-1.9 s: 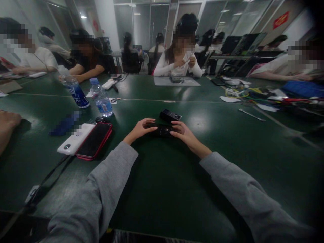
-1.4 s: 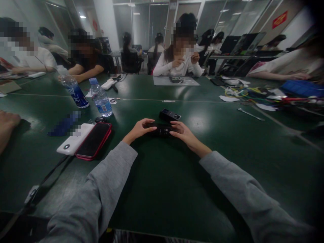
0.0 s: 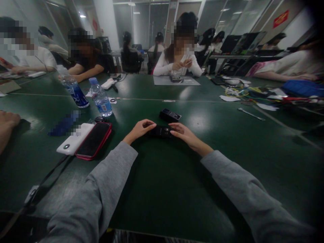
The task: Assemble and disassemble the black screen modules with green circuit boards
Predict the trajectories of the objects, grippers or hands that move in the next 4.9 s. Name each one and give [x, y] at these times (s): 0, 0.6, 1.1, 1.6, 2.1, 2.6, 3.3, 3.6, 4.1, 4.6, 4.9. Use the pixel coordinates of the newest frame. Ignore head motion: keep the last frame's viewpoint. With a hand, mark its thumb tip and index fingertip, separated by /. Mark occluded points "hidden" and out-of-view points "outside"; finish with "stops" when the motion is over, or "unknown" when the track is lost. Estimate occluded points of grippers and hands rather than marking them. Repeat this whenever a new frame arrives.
black plastic module casing: [160, 131] [160, 130] [160, 130] [160, 130] [160, 130] [159, 129] [160, 130] [160, 129] [162, 125] [162, 127] [176, 116]
left hand: [155, 125]/[154, 124] [154, 123]/[154, 124] [153, 122]/[154, 124] [153, 123]/[154, 123] [153, 122]/[154, 124] [152, 121]/[154, 124] [153, 121]/[154, 124] [152, 121]/[154, 123] [152, 121]/[153, 120] [151, 120]/[153, 119] [148, 117]/[152, 120]
right hand: [171, 132]/[169, 125] [170, 131]/[168, 127] [170, 131]/[168, 127] [170, 132]/[169, 127] [170, 131]/[169, 127] [170, 131]/[169, 127] [171, 131]/[169, 127] [171, 130]/[169, 126] [172, 128]/[170, 126] [166, 137]/[164, 125] [176, 129]/[180, 115]

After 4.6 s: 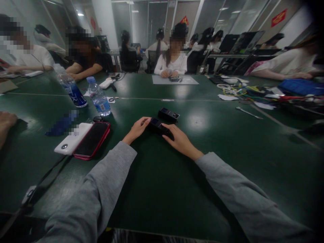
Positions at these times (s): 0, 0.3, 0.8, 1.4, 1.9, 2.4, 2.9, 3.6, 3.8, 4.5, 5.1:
black plastic module casing: [160, 127] [174, 115] [166, 120] [163, 123] [162, 123] stops
black plastic module casing: [169, 115] [169, 115] [169, 115] [169, 115] [169, 115] [173, 119] [173, 121] [183, 119] stops
green circuit board with screen: hidden [158, 127] [158, 128] [154, 124] stops
left hand: [149, 120]/[151, 119] [147, 117]/[150, 119] [154, 128]/[152, 119] [150, 122]/[148, 118] [148, 121]/[147, 117] [148, 121]/[147, 117] [148, 121]/[148, 117] [149, 121]/[148, 117] [148, 121]/[148, 117] [152, 124]/[149, 115] [155, 132]/[151, 114]
right hand: [165, 137]/[162, 125] [174, 128]/[178, 115] [171, 130]/[171, 118] [168, 133]/[165, 124] [173, 128]/[172, 118] [180, 125]/[180, 121] [174, 128]/[179, 119] [184, 122]/[190, 117] [183, 123]/[190, 118] [169, 132]/[167, 126] [168, 135]/[164, 125]

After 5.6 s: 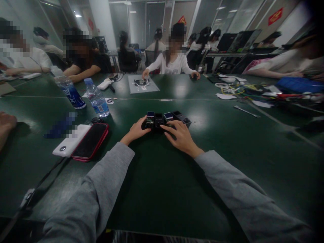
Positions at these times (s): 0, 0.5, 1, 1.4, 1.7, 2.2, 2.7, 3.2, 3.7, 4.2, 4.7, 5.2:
green circuit board with screen: [150, 121] [150, 121] [150, 121] [150, 120] [150, 120] [151, 120] [151, 119] [151, 118] [148, 115] stops
left hand: [150, 130]/[148, 115] [154, 131]/[148, 114] [154, 130]/[149, 115] [154, 130]/[149, 115] [155, 129]/[149, 115] [156, 128]/[150, 116] [156, 129]/[149, 112] [157, 128]/[155, 117] [152, 125]/[154, 119] [153, 126]/[157, 118] [161, 126]/[165, 119] [151, 122]/[154, 118]
right hand: [167, 134]/[162, 126] [164, 136]/[160, 131] [171, 129]/[170, 123] [170, 129]/[168, 122] [170, 128]/[169, 122] [171, 127]/[169, 121] [173, 128]/[169, 120] [172, 129]/[168, 119] [171, 129]/[168, 118] [171, 129]/[169, 119] [171, 129]/[168, 117] [181, 123]/[182, 113]

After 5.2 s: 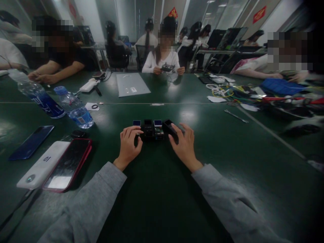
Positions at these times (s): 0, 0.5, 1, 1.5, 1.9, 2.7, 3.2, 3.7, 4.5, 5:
left hand: [140, 137]/[142, 132] [130, 133]/[134, 132] [133, 134]/[137, 133] [136, 136]/[141, 135] [136, 136]/[142, 135] [139, 135]/[144, 135] [140, 136]/[145, 135] [142, 137]/[146, 136] [143, 138]/[148, 137] [147, 141]/[151, 139]
right hand: [172, 136]/[173, 125] [172, 137]/[174, 126] [169, 138]/[174, 129] [168, 139]/[172, 129] [168, 139]/[172, 128] [165, 143]/[161, 133] stops

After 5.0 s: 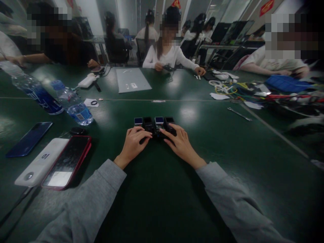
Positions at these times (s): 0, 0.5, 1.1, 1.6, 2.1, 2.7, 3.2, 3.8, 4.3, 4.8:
left hand: [148, 139]/[152, 136] [147, 139]/[151, 139] [142, 132]/[143, 128] [150, 140]/[140, 119] [150, 139]/[139, 118] [149, 138]/[139, 118] [150, 138]/[142, 119] [150, 138]/[155, 130] [151, 138]/[156, 130] [149, 139]/[136, 116]
right hand: [167, 140]/[162, 130] [167, 140]/[162, 130] [167, 139]/[169, 124] [168, 139]/[169, 124] [168, 138]/[169, 124] [168, 138]/[169, 124] [167, 140]/[163, 129] [167, 140]/[161, 130] [166, 140]/[161, 130] [169, 137]/[170, 123]

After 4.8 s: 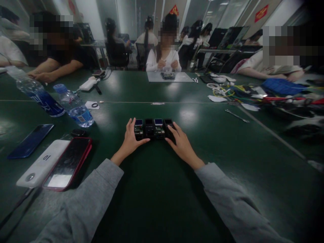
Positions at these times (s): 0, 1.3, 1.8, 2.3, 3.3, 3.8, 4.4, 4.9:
left hand: [148, 140]/[136, 118] [132, 132]/[133, 123] [131, 136]/[135, 126] stops
right hand: [168, 139]/[169, 125] [174, 134]/[177, 122] [167, 139]/[167, 126] [167, 139]/[167, 126] [177, 133]/[176, 123] [179, 131]/[177, 125] [175, 134]/[181, 124] unknown

